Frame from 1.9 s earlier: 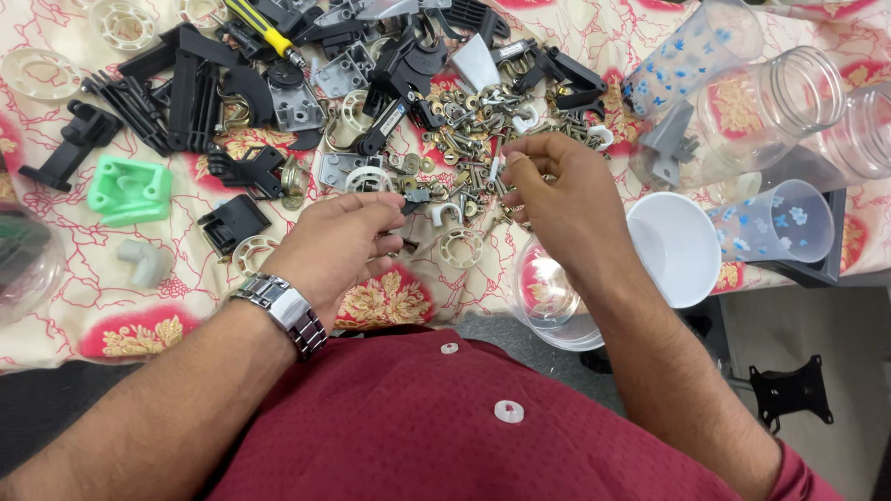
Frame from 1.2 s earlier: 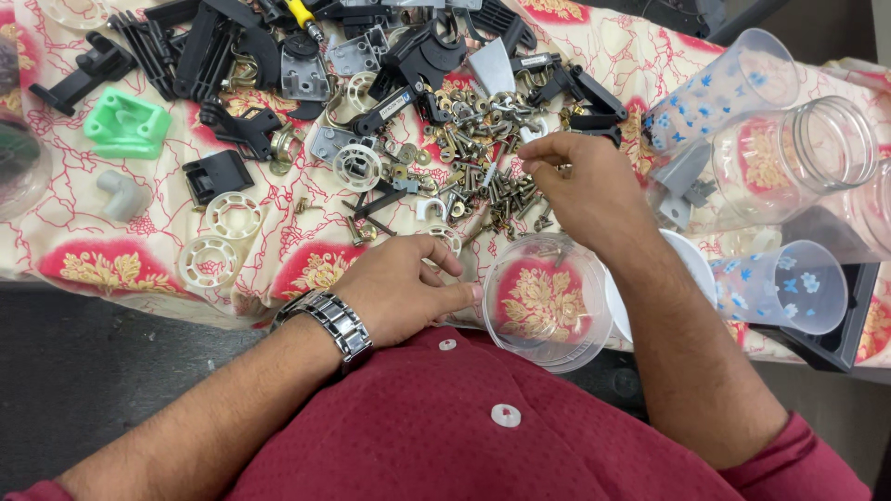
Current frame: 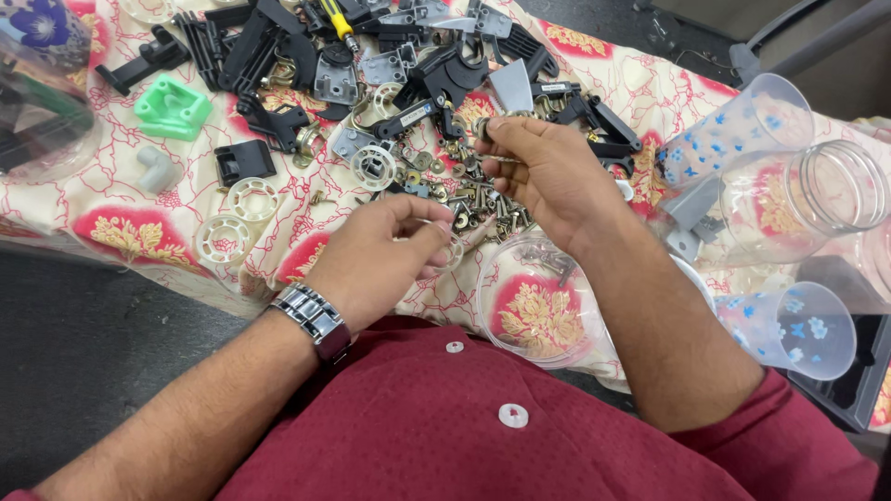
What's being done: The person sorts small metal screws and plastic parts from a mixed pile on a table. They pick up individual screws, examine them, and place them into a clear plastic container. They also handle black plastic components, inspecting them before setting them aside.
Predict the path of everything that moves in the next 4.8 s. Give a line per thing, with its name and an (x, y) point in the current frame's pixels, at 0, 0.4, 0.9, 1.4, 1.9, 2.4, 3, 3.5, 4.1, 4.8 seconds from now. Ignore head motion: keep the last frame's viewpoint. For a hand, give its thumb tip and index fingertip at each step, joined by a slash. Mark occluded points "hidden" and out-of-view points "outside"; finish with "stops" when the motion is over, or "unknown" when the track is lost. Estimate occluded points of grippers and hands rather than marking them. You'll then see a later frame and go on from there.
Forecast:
bunch of metal washers: (484, 131) (458, 155) (466, 158) (514, 184) (574, 184) (712, 202) (765, 217) (755, 227) (737, 202) hidden
left hand: (444, 225)/(452, 222) (448, 164)/(457, 146) (451, 157)/(452, 154) (473, 165)/(494, 169) (552, 175)/(568, 171) (692, 197)/(680, 194) (664, 195)/(666, 204) (655, 197)/(659, 204) (642, 200)/(646, 208) (626, 196)/(629, 201)
right hand: (493, 130)/(484, 140) (478, 158)/(458, 157) (483, 164)/(469, 155) (537, 178)/(515, 184) (591, 181)/(576, 179) (744, 203)/(714, 206) (783, 209)/(760, 208) (777, 209)/(748, 201) (765, 214)/(752, 190) (764, 204)/(757, 171)

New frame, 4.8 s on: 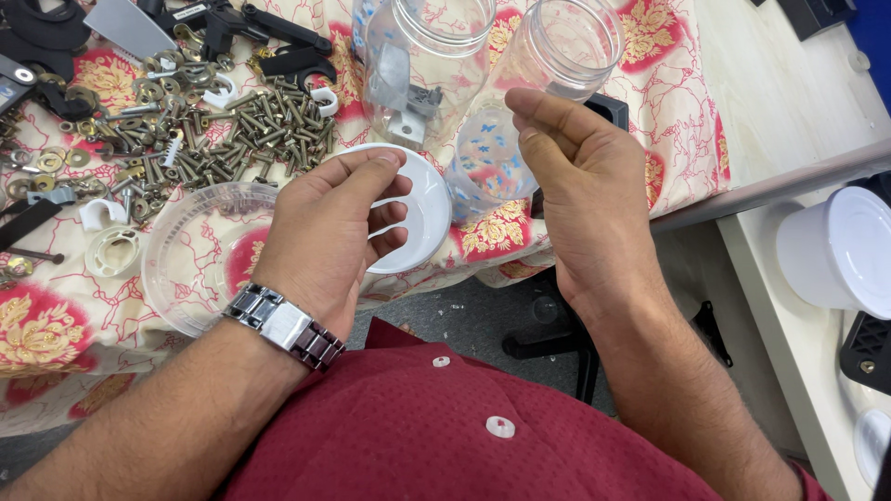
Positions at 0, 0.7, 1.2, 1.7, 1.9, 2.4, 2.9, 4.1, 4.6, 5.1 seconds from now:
long metal screw: hidden hidden hidden hidden hidden (306, 155) (342, 193) (225, 238) (220, 227) (164, 217)
small metal nut: hidden hidden hidden hidden hidden hidden hidden (217, 233) (213, 218) (146, 210)
left hand: (386, 163)/(401, 165) (214, 147)/(235, 145) (65, 185)/(95, 176) (86, 201)/(114, 187) (111, 201)/(140, 186) (220, 171)/(232, 162) (244, 171)/(242, 168) (187, 225)/(222, 217) (193, 222)/(212, 200) (138, 230)/(160, 202)
right hand: (524, 130)/(513, 95) (393, 140)/(366, 131) (342, 146)/(342, 136) (364, 149)/(372, 144) (364, 149)/(373, 141) (313, 163)/(329, 157) (351, 210)/(365, 205) (224, 253)/(237, 234) (218, 238)/(234, 234) (171, 217)/(190, 235)

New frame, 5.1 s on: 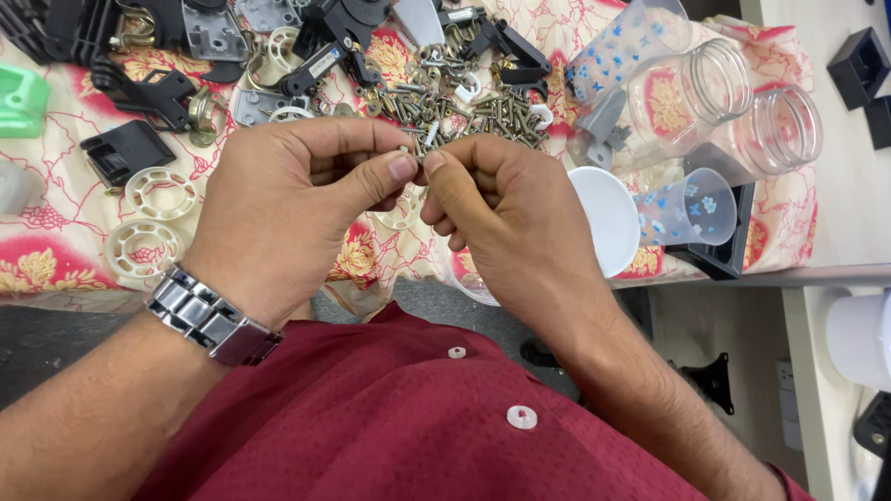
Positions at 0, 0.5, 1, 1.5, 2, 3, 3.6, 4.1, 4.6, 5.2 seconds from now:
long metal screw: (419, 161) (416, 167) (400, 149) (409, 127) (413, 123) (422, 135) (412, 139) (409, 140) (412, 146) (417, 149)
small metal nut: (405, 152) (386, 155) (389, 142) (393, 113) (397, 116) (408, 129) (398, 133) (395, 133) (396, 139) (408, 147)
left hand: (401, 168)/(410, 148) (393, 171)/(397, 170) (394, 162)/(401, 158) (394, 135)/(402, 118) (398, 138)/(411, 120) (404, 147)/(413, 128) (395, 150)/(401, 131) (391, 152)/(401, 133) (396, 156)/(406, 141) (402, 164)/(411, 142)
right hand: (437, 162)/(426, 182) (417, 176)/(412, 165) (424, 160)/(422, 164) (432, 135)/(420, 151) (442, 112)/(424, 141) (434, 111)/(420, 157) (423, 122)/(410, 169) (424, 122)/(411, 175) (426, 127)/(418, 165) (428, 130)/(421, 183)

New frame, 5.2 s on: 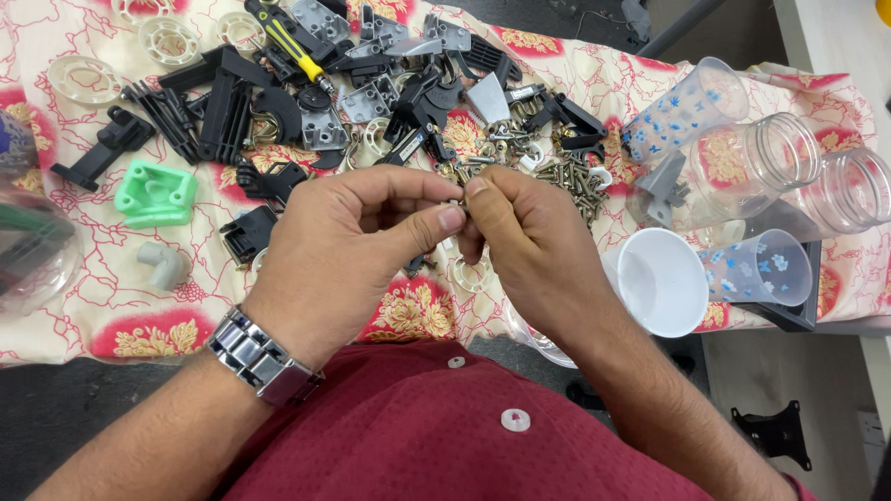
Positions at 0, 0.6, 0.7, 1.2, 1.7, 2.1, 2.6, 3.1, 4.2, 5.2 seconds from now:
long metal screw: (461, 203) (461, 205) (465, 199) (467, 188) (467, 183) (463, 175) (468, 185) (467, 193) (468, 186) (461, 187)
small metal nut: (454, 203) (454, 204) (458, 197) (462, 187) (463, 182) (457, 174) (466, 182) (469, 191) stops
left hand: (448, 219)/(456, 198) (449, 220)/(457, 200) (452, 213)/(460, 193) (459, 205)/(468, 184) (459, 201)/(470, 184) (451, 191)/(460, 174) (459, 199)/(469, 175) (462, 208)/(474, 183) stops
right hand: (471, 185)/(465, 232) (470, 184)/(466, 225) (473, 174)/(464, 219) (477, 174)/(469, 218) (481, 190)/(474, 207) (486, 178)/(475, 194) (494, 161)/(472, 210) (490, 175)/(476, 219) (493, 166)/(478, 219) (498, 173)/(482, 217)

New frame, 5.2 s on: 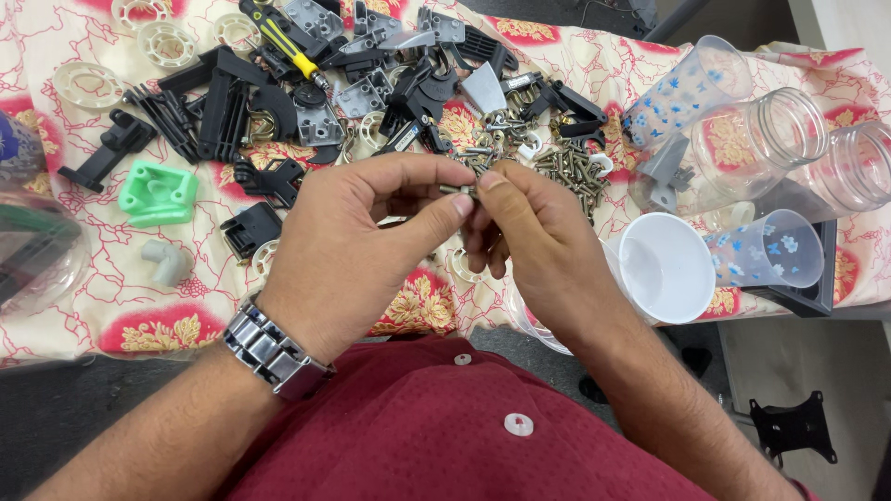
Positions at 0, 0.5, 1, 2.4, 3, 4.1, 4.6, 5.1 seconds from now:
right hand: (494, 174)/(479, 218) (488, 179)/(474, 212) (485, 186)/(472, 211) (485, 183)/(473, 208) (488, 182)/(478, 213) (482, 177)/(470, 218) (486, 180)/(473, 230) (486, 180)/(470, 234)

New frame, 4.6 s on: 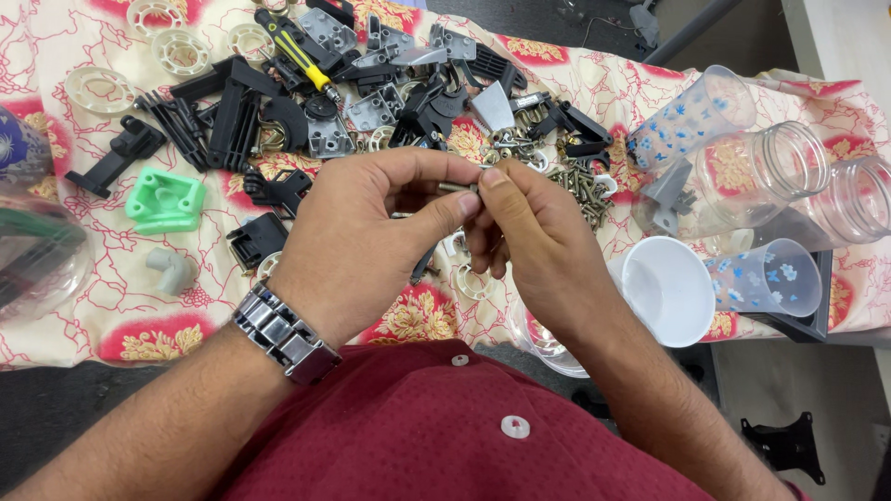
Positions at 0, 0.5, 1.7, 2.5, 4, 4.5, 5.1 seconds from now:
right hand: (497, 171)/(482, 221) (497, 170)/(479, 225) (521, 165)/(495, 224) (504, 171)/(486, 225) stops

